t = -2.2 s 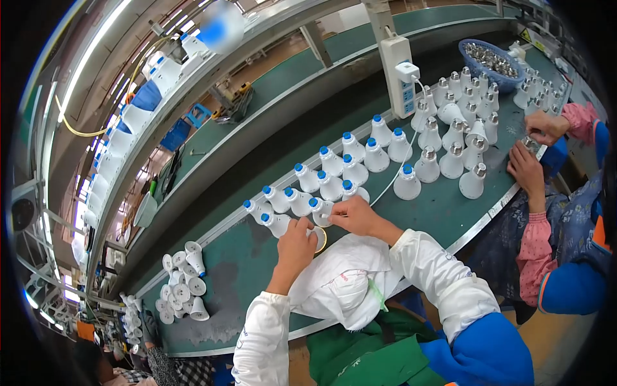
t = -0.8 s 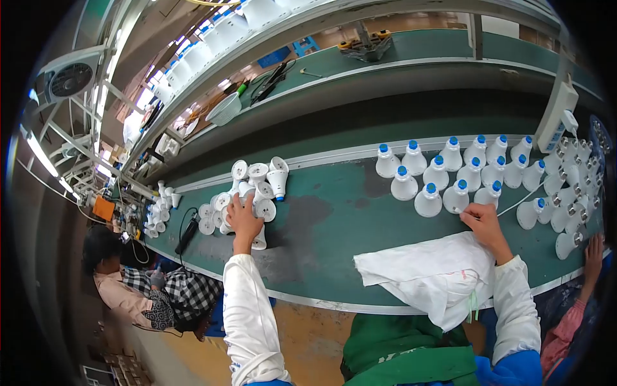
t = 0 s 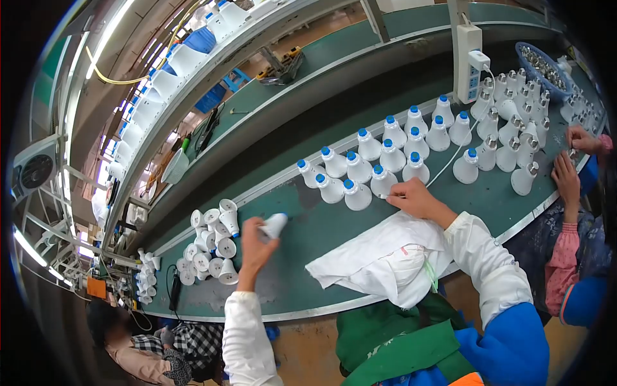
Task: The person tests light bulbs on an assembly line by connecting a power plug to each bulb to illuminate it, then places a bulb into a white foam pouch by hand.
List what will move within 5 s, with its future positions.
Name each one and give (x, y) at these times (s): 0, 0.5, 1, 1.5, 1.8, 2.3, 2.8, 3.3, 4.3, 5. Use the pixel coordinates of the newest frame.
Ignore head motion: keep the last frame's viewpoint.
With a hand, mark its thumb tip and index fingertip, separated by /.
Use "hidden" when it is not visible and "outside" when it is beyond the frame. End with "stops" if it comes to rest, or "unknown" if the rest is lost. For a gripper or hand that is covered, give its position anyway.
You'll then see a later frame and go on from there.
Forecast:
white power cable with plug: (385, 197) (385, 198) (386, 191) (478, 201) (488, 210) (482, 207) (476, 209) (477, 206) (475, 206) (486, 211)
white bulb with blue cap: (273, 227) (294, 218) (373, 209) (463, 202) (474, 204) (476, 203) (475, 201) (475, 201) (473, 202) (474, 206)
left hand: (273, 239)/(261, 227) (307, 224)/(297, 206) (367, 215)/(362, 193) (453, 208)/(462, 186) (470, 213)/(477, 189) (469, 209)/(476, 191) (467, 209)/(477, 190) (468, 208)/(476, 190) (467, 207)/(477, 192) (472, 210)/(473, 191)
right hand: (389, 201)/(395, 202) (390, 201)/(397, 202) (391, 192)/(398, 197) (483, 204)/(479, 209) (491, 214)/(490, 214) (485, 212)/(486, 217) (478, 214)/(480, 220) (481, 211)/(480, 217) (476, 208)/(477, 212) (487, 215)/(489, 222)

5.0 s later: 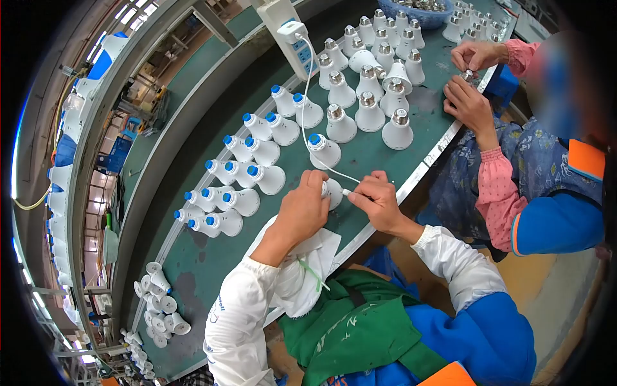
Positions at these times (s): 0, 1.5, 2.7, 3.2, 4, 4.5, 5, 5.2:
white power cable with plug: (347, 193) (348, 185) (304, 129) (293, 130) (283, 131) (238, 74) (176, 201) (199, 227)
white bulb with blue cap: (227, 223) (227, 223) (227, 223) (227, 223) (273, 172) (281, 160) hidden hidden
white bulb with blue cap: (330, 194) (331, 194) (365, 164) (375, 157) stops
white bulb with blue cap: (220, 197) (220, 197) (220, 197) (220, 197) (220, 197) (220, 197) (205, 204) hidden
white bulb with blue cap: (242, 201) (242, 201) (242, 201) (242, 201) (269, 177) (234, 192) hidden hidden
white bulb with blue cap: (267, 179) (267, 179) (267, 179) (266, 174) (286, 143) (222, 158) hidden hidden
left hand: (328, 199)/(322, 179) (331, 194)/(324, 179) (368, 185)/(362, 159) (203, 227)/(195, 226) (278, 177)/(262, 159) (249, 186)/(221, 175) (225, 208)/(212, 194) (190, 241)/(175, 233)
right hand: (348, 197)/(357, 201) (353, 189)/(361, 195) (312, 138)/(305, 131) (247, 206)/(247, 196) (289, 149)/(284, 141) (229, 74)/(229, 78) (180, 200)/(183, 198) (200, 219)/(198, 214)

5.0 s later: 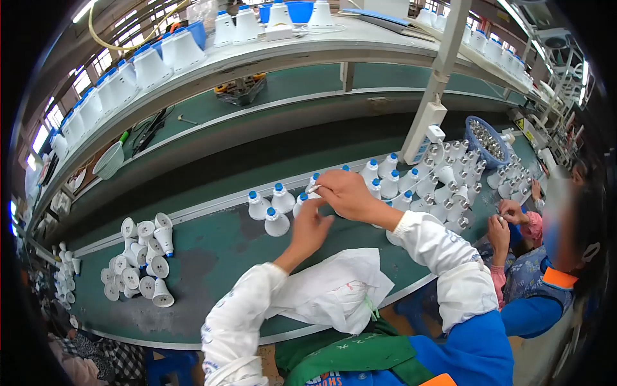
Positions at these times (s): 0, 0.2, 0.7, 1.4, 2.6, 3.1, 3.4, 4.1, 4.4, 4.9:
white power cable with plug: (313, 189) (291, 221) (309, 219) hidden (300, 238) (296, 238) (305, 229) (312, 232) (310, 227) (308, 226)
white bulb with blue cap: hidden hidden hidden (158, 293) (143, 287) (214, 263) (291, 221) (303, 231) stops
white bulb with blue cap: (258, 207) (258, 207) (277, 200) (284, 196) stops
white bulb with blue cap: (277, 223) (277, 223) (277, 223) (291, 227) (329, 205) stops
white bulb with blue cap: (282, 199) (282, 199) (300, 194) (308, 191) stops
left hand: (332, 221)/(326, 203) (252, 226)/(241, 209) (280, 209)/(272, 190) (292, 235)/(286, 216) (163, 283)/(150, 279) (222, 266)/(208, 242) (300, 226)/(281, 205) (301, 226)/(294, 219) stops
right hand: (321, 191)/(322, 191) (298, 216)/(297, 210) (315, 217)/(314, 210) (325, 196)/(315, 190) (304, 239)/(313, 239) (298, 240)/(304, 238) (309, 235)/(313, 235) (314, 233)/(319, 236) (311, 229)/(314, 231) (310, 227)/(314, 230)

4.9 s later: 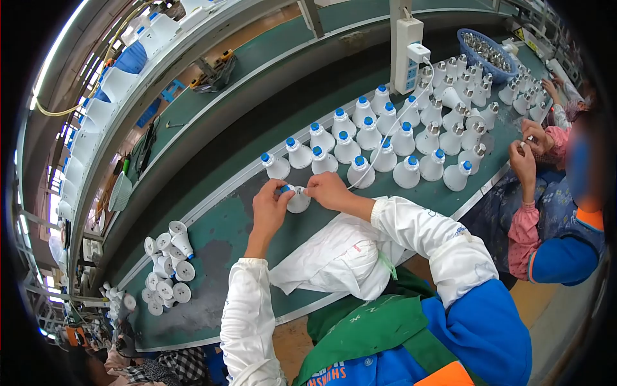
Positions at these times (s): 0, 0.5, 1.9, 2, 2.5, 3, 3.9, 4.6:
white power cable with plug: (303, 191) (303, 191) (305, 190) (304, 190) (326, 188) (339, 190) (345, 193) (320, 198)
white bulb with blue cap: (295, 199) (295, 198) (300, 200) (300, 199) (301, 197) (301, 197) (300, 197) (304, 183)
left hand: (292, 194)/(285, 188) (292, 194)/(285, 187) (295, 188)/(297, 188) (295, 188)/(297, 187) (303, 194)/(297, 186) (302, 194)/(296, 186) (301, 194)/(296, 186) (190, 240)/(178, 237)
right hand: (304, 192)/(310, 194) (304, 194)/(309, 193) (308, 193)/(314, 195) (308, 194)/(314, 196) (331, 191)/(336, 194) (345, 194)/(350, 197) (351, 197)/(353, 200) (325, 203)/(329, 206)

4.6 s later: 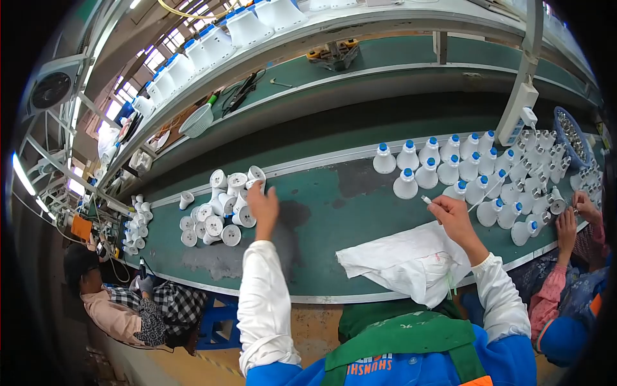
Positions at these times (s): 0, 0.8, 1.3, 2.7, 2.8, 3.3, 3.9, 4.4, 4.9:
white power cable with plug: (427, 201) (394, 201) (410, 205) (411, 205) (410, 206) (410, 204) (428, 209) stops
white bulb with blue cap: (255, 180) (362, 203) (408, 207) (416, 213) stops
left hand: (273, 189)/(261, 182) (351, 208)/(353, 193) (397, 211)/(400, 194) (402, 214)/(405, 201) (401, 214)/(405, 201) (403, 215)/(407, 201) (408, 211)/(406, 201) unknown
right hand: (431, 206)/(431, 211) (399, 204)/(402, 208) (412, 208)/(413, 211) (414, 212)/(416, 214) (412, 213)/(414, 214) (412, 213)/(413, 214) (429, 212)/(433, 219) unknown

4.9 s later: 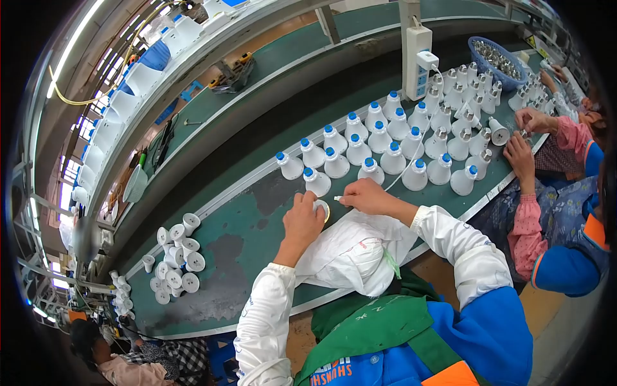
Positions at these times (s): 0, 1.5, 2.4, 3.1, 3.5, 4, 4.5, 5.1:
white power cable with plug: (338, 199) (311, 211) (307, 207) (314, 205) (319, 208) (319, 205) stops
white bulb with blue cap: (319, 210) hidden hidden hidden (289, 189) stops
white bulb with blue cap: hidden (216, 268) (286, 213) (305, 221) (309, 216) (309, 211) stops
left hand: (318, 208)/(314, 201) (211, 259)/(210, 261) (297, 223)/(280, 206) (300, 220)/(304, 210) (309, 217)/(304, 203) (307, 209)/(300, 201) stops
right hand: (341, 201)/(348, 206) (316, 213)/(323, 217) (307, 205)/(319, 209) (319, 206)/(330, 210) (321, 209)/(329, 209) (320, 208)/(328, 209) (320, 207)/(328, 211) (319, 203)/(327, 208)

